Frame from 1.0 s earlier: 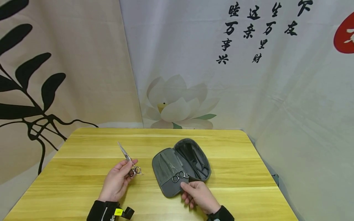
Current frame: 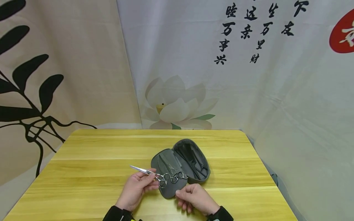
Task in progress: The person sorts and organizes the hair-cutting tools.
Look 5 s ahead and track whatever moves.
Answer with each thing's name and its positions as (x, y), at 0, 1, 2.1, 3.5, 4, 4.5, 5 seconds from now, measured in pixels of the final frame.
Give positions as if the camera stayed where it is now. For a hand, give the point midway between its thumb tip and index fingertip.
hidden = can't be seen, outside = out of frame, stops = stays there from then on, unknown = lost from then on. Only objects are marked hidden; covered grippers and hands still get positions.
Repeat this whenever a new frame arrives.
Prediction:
silver hair-cutting scissors: (152, 174) (165, 184) stops
left hand: (155, 173) (167, 183) (164, 180) (146, 172) stops

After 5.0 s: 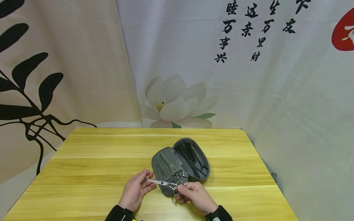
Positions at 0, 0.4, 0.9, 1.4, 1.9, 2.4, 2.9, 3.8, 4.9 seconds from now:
silver hair-cutting scissors: (166, 184) (166, 185) (166, 185) (166, 184) (166, 185) (166, 184) (168, 183) (169, 181) (188, 180)
left hand: (147, 171) (147, 171) (147, 171) (148, 171) (148, 172) (146, 171) (151, 173) (160, 179) (159, 179)
right hand: (175, 191) (174, 192) (174, 192) (175, 191) (175, 191) (176, 190) (178, 189) (179, 187) (198, 178)

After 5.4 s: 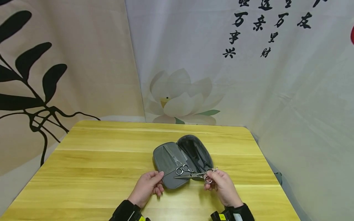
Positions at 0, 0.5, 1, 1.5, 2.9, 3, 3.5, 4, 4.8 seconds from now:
silver hair-cutting scissors: (195, 176) (185, 179) (180, 188) (178, 180) (174, 177) (174, 177) (173, 177) stops
right hand: (205, 175) (194, 185) (187, 201) (184, 196) (180, 193) (180, 193) (180, 194) (180, 194) (178, 192)

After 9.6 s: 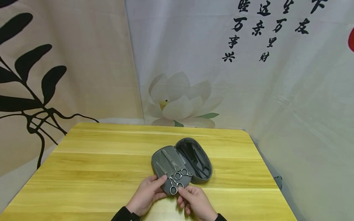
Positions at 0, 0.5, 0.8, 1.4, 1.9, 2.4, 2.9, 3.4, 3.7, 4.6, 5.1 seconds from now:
left hand: (161, 175) (168, 183) (169, 184) (169, 186) stops

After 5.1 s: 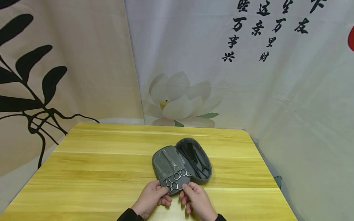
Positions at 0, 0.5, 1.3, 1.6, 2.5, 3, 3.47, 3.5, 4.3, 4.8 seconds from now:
right hand: (180, 188) (178, 190) (176, 185) (176, 184) (175, 187) (175, 186) (174, 182) (174, 182) (183, 183) (188, 175)

